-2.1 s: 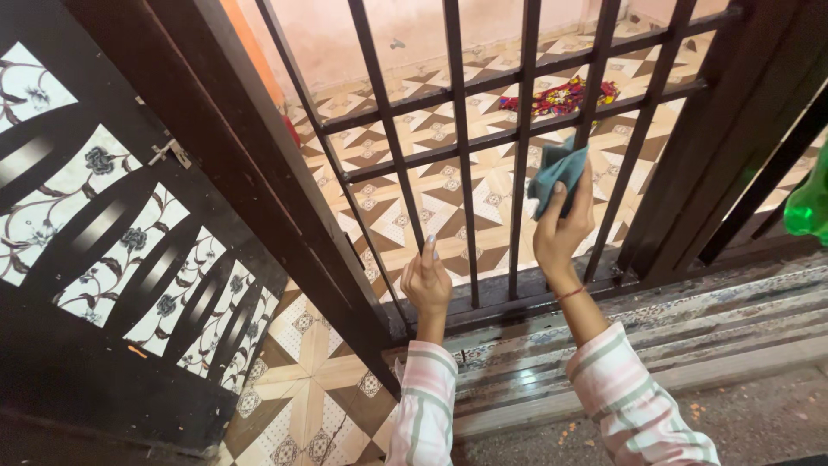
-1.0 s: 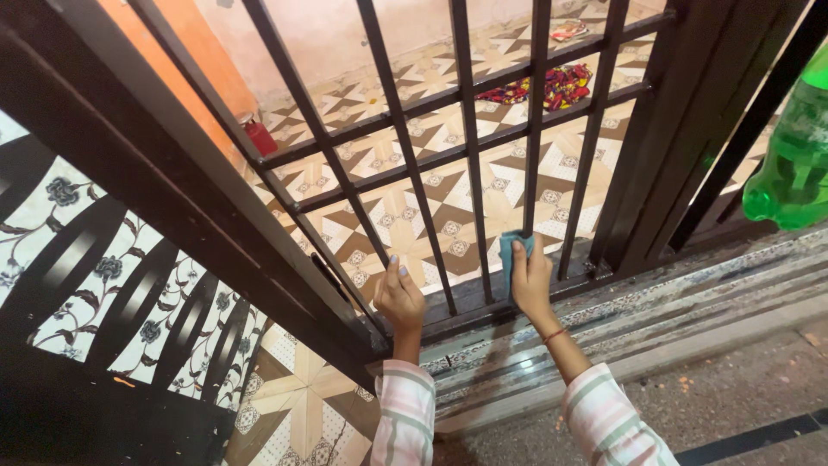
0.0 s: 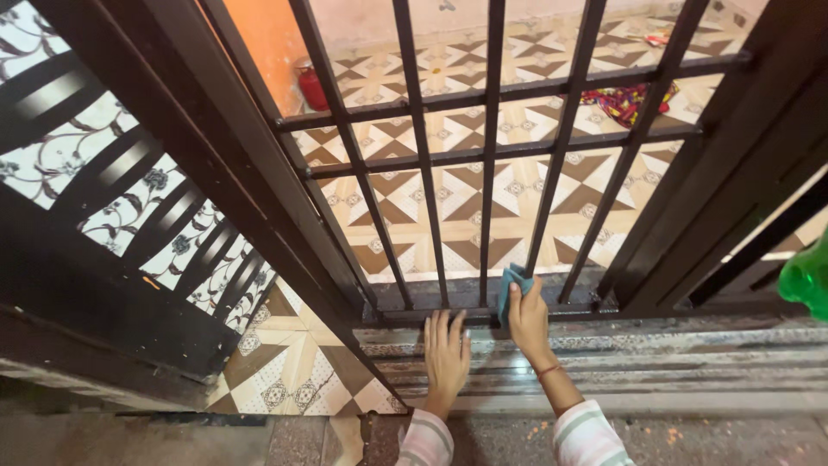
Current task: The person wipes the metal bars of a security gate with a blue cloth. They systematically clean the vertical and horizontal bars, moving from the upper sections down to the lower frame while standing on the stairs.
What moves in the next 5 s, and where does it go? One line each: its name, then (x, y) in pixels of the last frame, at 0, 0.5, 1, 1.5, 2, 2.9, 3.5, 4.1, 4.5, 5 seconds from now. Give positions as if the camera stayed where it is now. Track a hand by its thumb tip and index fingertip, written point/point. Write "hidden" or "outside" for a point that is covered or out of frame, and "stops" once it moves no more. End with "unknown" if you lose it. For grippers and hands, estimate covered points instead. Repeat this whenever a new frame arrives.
blue cloth: (512, 289) (515, 288) (529, 246) (539, 222) (522, 281) (714, 244) (577, 219) (589, 189) (565, 265) (557, 283)
left hand: (464, 333)/(458, 314) (438, 280)/(425, 274) (439, 277)/(428, 275) (439, 279)/(429, 276) (437, 280)/(427, 277) (434, 283)/(424, 280) stops
right hand: (515, 282)/(523, 273) (518, 283)/(528, 270) (533, 227)/(527, 224) (565, 196)/(533, 200) (543, 264)/(526, 279) (771, 292)/(793, 237) (579, 231)/(622, 210) (628, 141)/(606, 173) (582, 246)/(571, 249) (561, 292)/(572, 275)

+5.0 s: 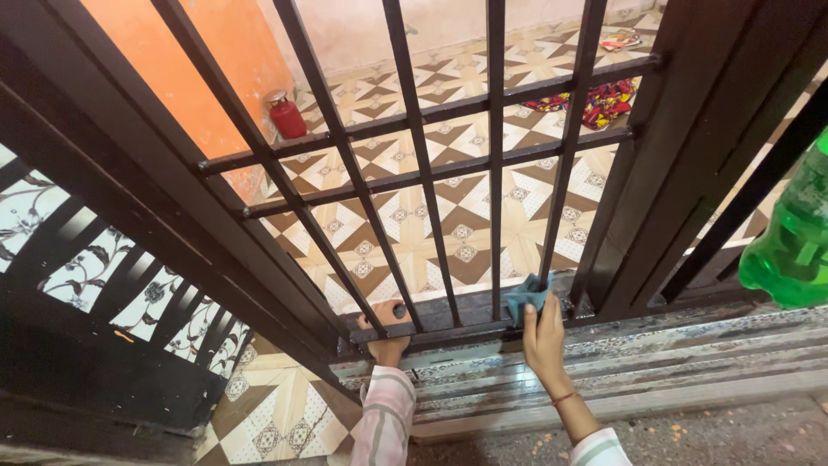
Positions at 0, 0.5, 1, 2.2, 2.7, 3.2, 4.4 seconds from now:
blue cloth: (528, 296) (526, 206) (532, 249) (690, 148) (586, 244) (591, 232) (574, 307)
right hand: (533, 305)/(542, 287) (543, 178)/(542, 173) (541, 233)/(540, 230) (675, 173)/(676, 157) (587, 250)/(590, 240) (597, 231)/(601, 210) (583, 307)/(578, 299)

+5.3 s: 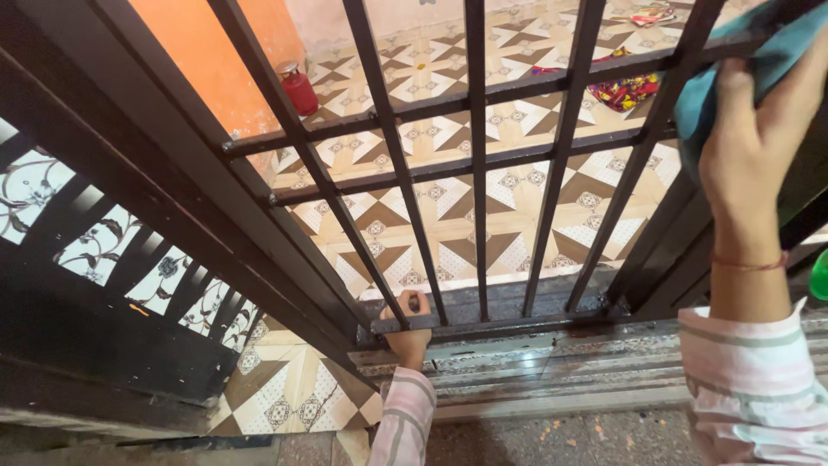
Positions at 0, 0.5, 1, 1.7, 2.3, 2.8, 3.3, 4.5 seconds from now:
blue cloth: (731, 75) (710, 112) (717, 133) (643, 229) (608, 294) (773, 44) outside hidden
right hand: (731, 83)/(780, 27) (732, 84)/(735, 74) (742, 127)/(718, 120) (645, 220)/(647, 205) (615, 298)/(610, 288) (791, 71)/(783, 46) (765, 6)/outside unknown

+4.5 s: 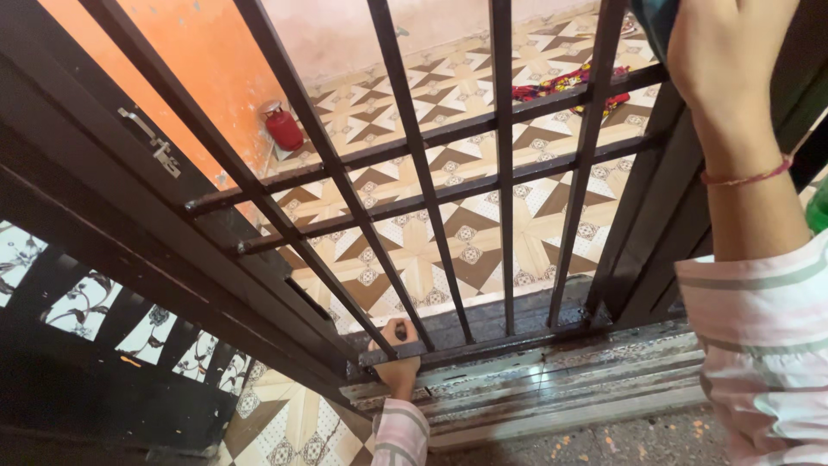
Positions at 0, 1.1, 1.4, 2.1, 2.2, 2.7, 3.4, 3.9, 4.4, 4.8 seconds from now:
blue cloth: hidden (676, 119) (666, 146) (614, 280) (612, 289) (624, 294) (632, 213) (641, 123) (663, 159) (616, 243)

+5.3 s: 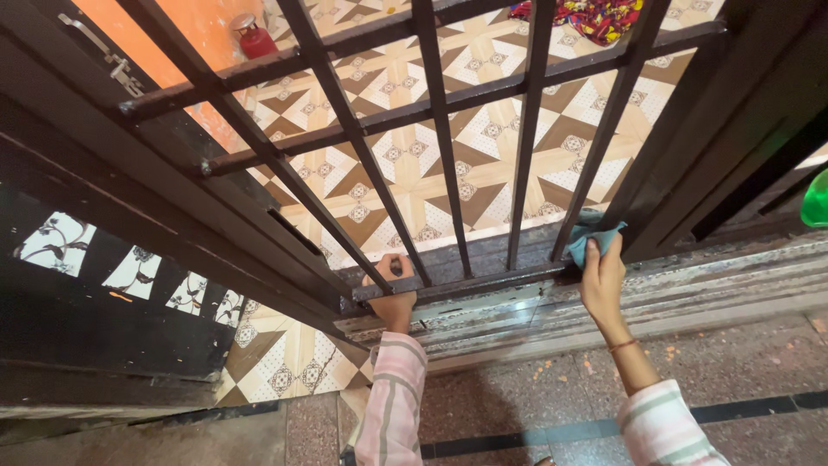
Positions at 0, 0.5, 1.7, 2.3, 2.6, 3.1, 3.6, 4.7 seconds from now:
blue cloth: (590, 237) (696, 57) (620, 298) (592, 244) (590, 259) (593, 249) (588, 239) (549, 252)
right hand: (593, 240)/(598, 232) (681, 80)/(723, 41) (658, 291)/(623, 270) (560, 257)/(576, 232) (559, 291)/(573, 256) (564, 285)/(564, 236) (565, 273)/(564, 227) (518, 297)/(530, 262)

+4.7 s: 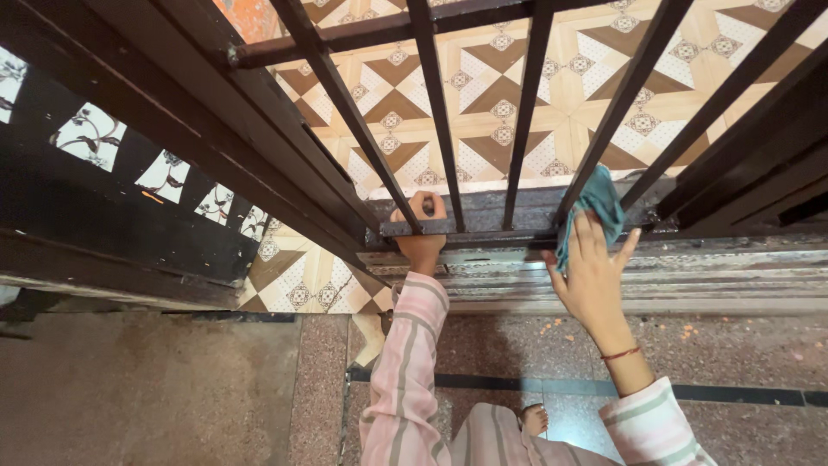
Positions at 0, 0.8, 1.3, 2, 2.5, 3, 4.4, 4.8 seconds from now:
blue cloth: (594, 211) (580, 200) (591, 212) (583, 263) (567, 220) (529, 203) (572, 224) (482, 199)
left hand: (435, 194)/(433, 199) (437, 195)/(435, 200) (439, 195)/(436, 200) (439, 193)/(437, 199) (439, 193)/(438, 199) (439, 191)/(436, 198) (448, 238)/(434, 222) (385, 216)/(352, 201)
right hand: (548, 254)/(570, 219) (560, 241)/(575, 203) (563, 257)/(578, 217) (582, 275)/(579, 253) (538, 251)/(565, 212) (503, 241)/(521, 202) (527, 252)/(543, 221) (462, 243)/(474, 204)

